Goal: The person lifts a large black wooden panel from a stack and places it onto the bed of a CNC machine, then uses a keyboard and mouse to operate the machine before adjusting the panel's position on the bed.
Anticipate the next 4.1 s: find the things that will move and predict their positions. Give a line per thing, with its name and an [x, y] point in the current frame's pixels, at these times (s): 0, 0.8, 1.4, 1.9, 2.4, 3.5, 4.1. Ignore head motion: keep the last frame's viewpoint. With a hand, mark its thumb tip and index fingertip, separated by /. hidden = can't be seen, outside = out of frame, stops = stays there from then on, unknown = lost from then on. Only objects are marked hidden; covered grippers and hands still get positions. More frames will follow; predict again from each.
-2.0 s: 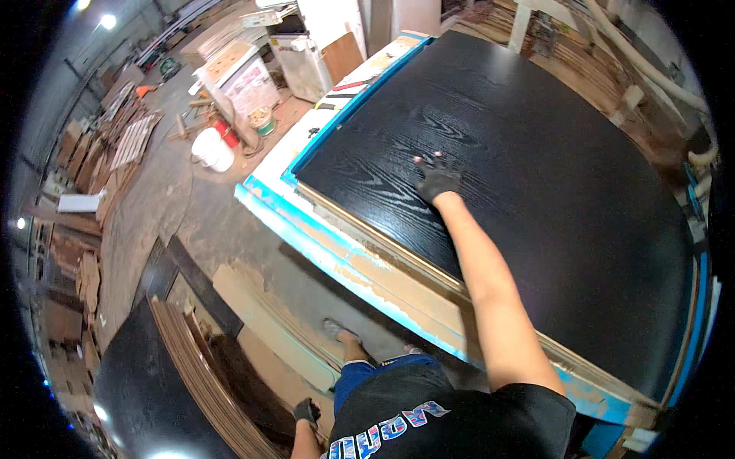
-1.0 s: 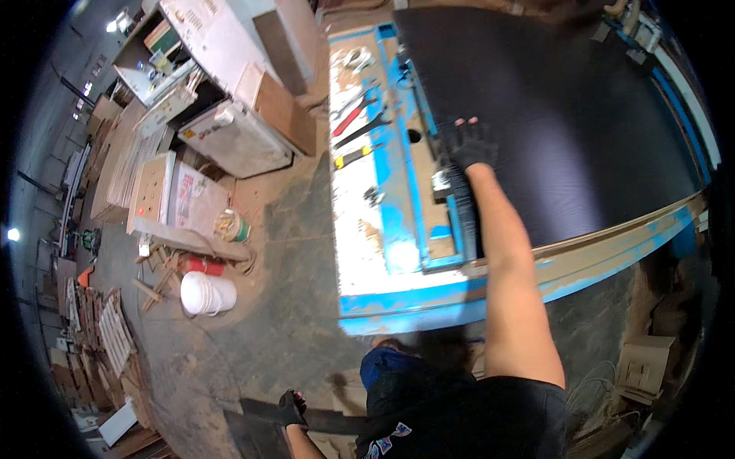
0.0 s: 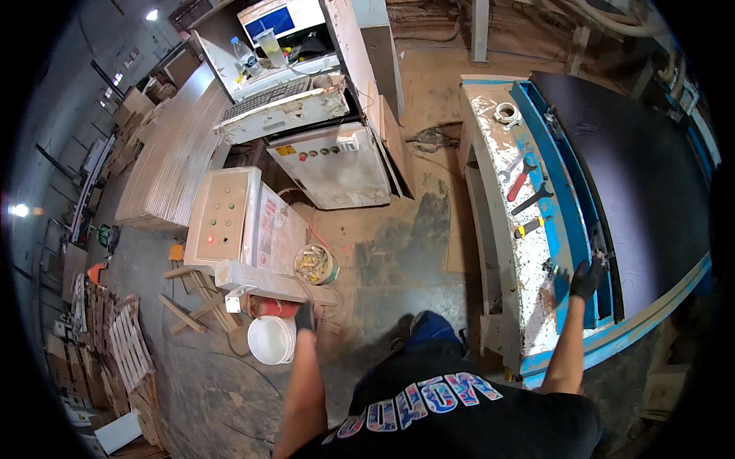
left hand: [317, 307]/[315, 308] [330, 170]/[350, 172] [335, 201]/[347, 210] [394, 139]/[397, 148] [401, 107]/[401, 114] [461, 63]/[460, 65] [518, 71]/[516, 75]
right hand: [586, 260]/[595, 252] [558, 210]/[559, 200] [536, 143]/[539, 134] [569, 128]/[575, 132] [570, 128]/[583, 135] [554, 103]/[564, 114] [550, 109]/[557, 116]

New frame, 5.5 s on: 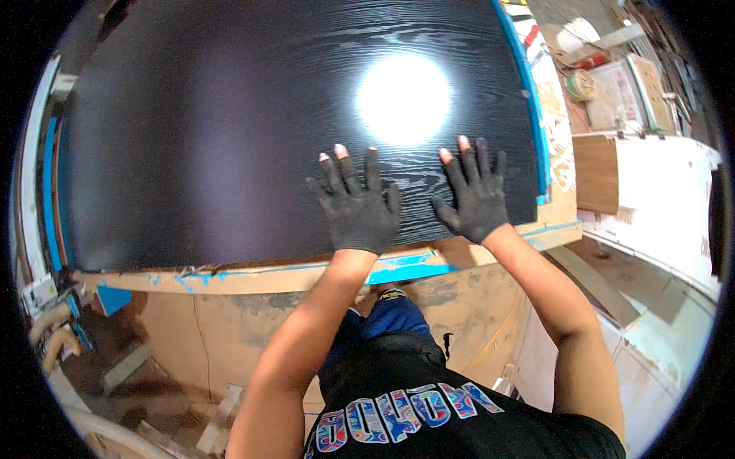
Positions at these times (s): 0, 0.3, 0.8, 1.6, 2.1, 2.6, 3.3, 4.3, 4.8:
large black wooden panel: [281, 115] [257, 91] [252, 70] [212, 95] [185, 114] [163, 131] [136, 150] [105, 187] [98, 193]
left hand: [390, 185]/[367, 148] [378, 187]/[361, 149] [218, 209]/[192, 194] [226, 212]/[204, 202] [233, 193]/[205, 183] [165, 207]/[146, 193] [126, 219]/[115, 204] [82, 240]/[77, 237] [75, 250]/[71, 252]
right hand: [438, 195]/[449, 150] [426, 190]/[435, 146] [468, 161]/[491, 132] [460, 121]/[469, 96] [287, 187]/[285, 154] [300, 180]/[289, 156] [172, 214]/[161, 191] [109, 245]/[100, 229] [107, 242]/[103, 225]

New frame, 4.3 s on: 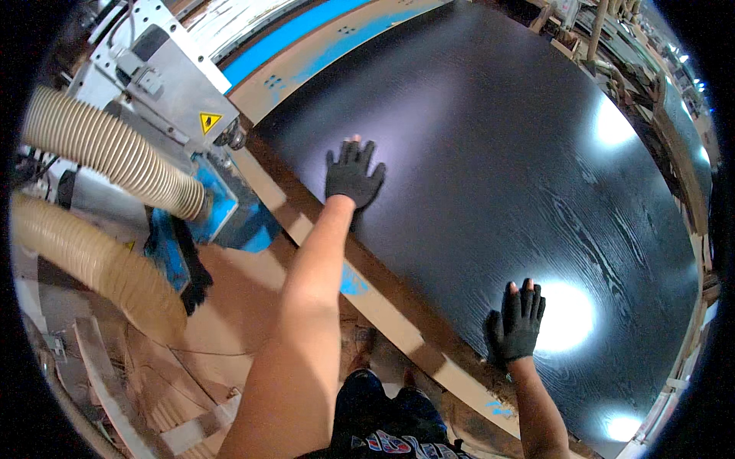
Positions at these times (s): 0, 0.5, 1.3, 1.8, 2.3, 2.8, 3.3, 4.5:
large black wooden panel: [500, 201] [477, 179] [506, 184] [516, 172] [554, 196] [574, 232] [550, 218] [624, 319]
left hand: [383, 165]/[370, 140] [312, 125]/[297, 110] [421, 215]/[415, 185] [398, 210]/[389, 181] [387, 198]/[379, 171] [416, 224]/[409, 195] [469, 279]/[479, 247] [569, 383]/[587, 356]
right hand: [501, 313]/[517, 284] [512, 314]/[527, 289] [493, 286]/[511, 256] [434, 245]/[453, 220] [542, 299]/[562, 286] [517, 328]/[542, 317] [518, 333]/[540, 319] outside

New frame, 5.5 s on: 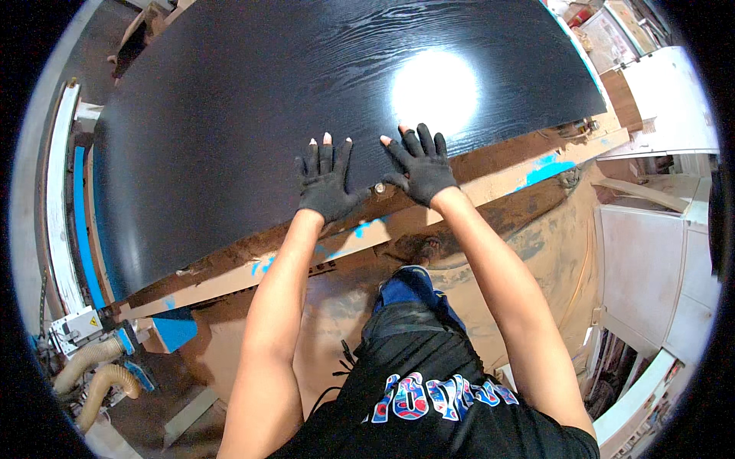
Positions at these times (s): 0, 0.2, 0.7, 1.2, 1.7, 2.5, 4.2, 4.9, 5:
large black wooden panel: [287, 98] [300, 103] [340, 48] [443, 19] [470, 22] [452, 33] [372, 64] [372, 68] [369, 62]
left hand: [371, 188]/[344, 139] [372, 196]/[349, 148] [339, 167]/[323, 133] [514, 110]/[495, 79] [513, 97]/[509, 78] [527, 98]/[515, 87] [399, 125]/[373, 149] [345, 161]/[333, 182] [336, 152]/[325, 169]
right hand: [391, 175]/[387, 139] [387, 183]/[385, 143] [425, 160]/[426, 131] [538, 154]/[540, 137] [605, 170]/[602, 161] [523, 92]/[514, 80] [554, 76]/[540, 58] stops

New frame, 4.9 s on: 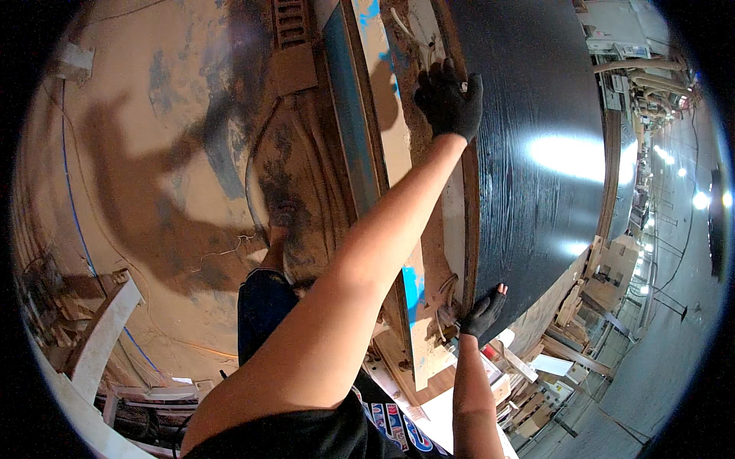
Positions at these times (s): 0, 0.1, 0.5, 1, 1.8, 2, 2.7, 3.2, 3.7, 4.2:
large black wooden panel: [540, 132] [541, 132] [542, 133] [536, 117] [542, 92] [539, 89] [535, 99] [535, 100] [532, 98] [532, 90]
right hand: [491, 297]/[503, 286] [490, 297]/[502, 286] [489, 296]/[502, 284] [484, 295]/[499, 283] [486, 174]/[510, 159] [485, 147]/[508, 134] [468, 121]/[504, 115] [465, 120]/[501, 114] [467, 120]/[502, 113] [475, 124]/[506, 115]

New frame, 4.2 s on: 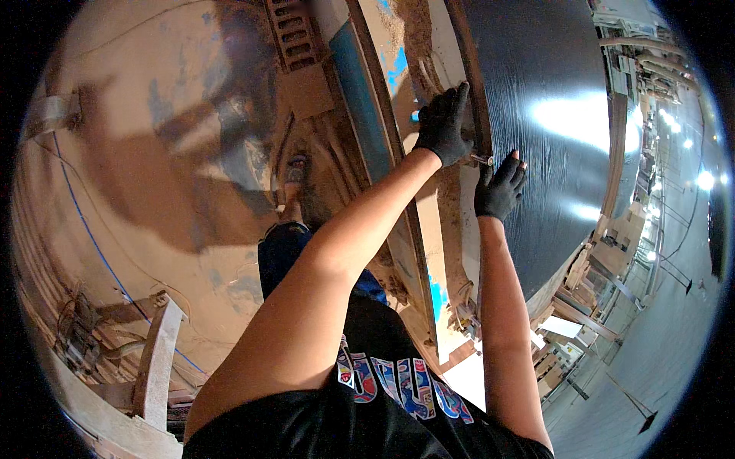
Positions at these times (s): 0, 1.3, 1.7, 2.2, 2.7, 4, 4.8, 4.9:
large black wooden panel: [542, 103] [541, 164] stops
left hand: [471, 137]/[465, 86] [472, 273]/[478, 261] [492, 276]/[503, 261] [503, 273]/[512, 261] [499, 270]/[501, 257] [500, 268]/[494, 263] [552, 206]/[551, 199] [546, 200]/[544, 196]
right hand: [489, 162]/[518, 153] [359, 344]/[355, 340] [367, 354]/[366, 349] [404, 363]/[404, 360] [441, 348]/[440, 344] [491, 305]/[489, 303] [528, 274]/[526, 273] [537, 262]/[535, 260]

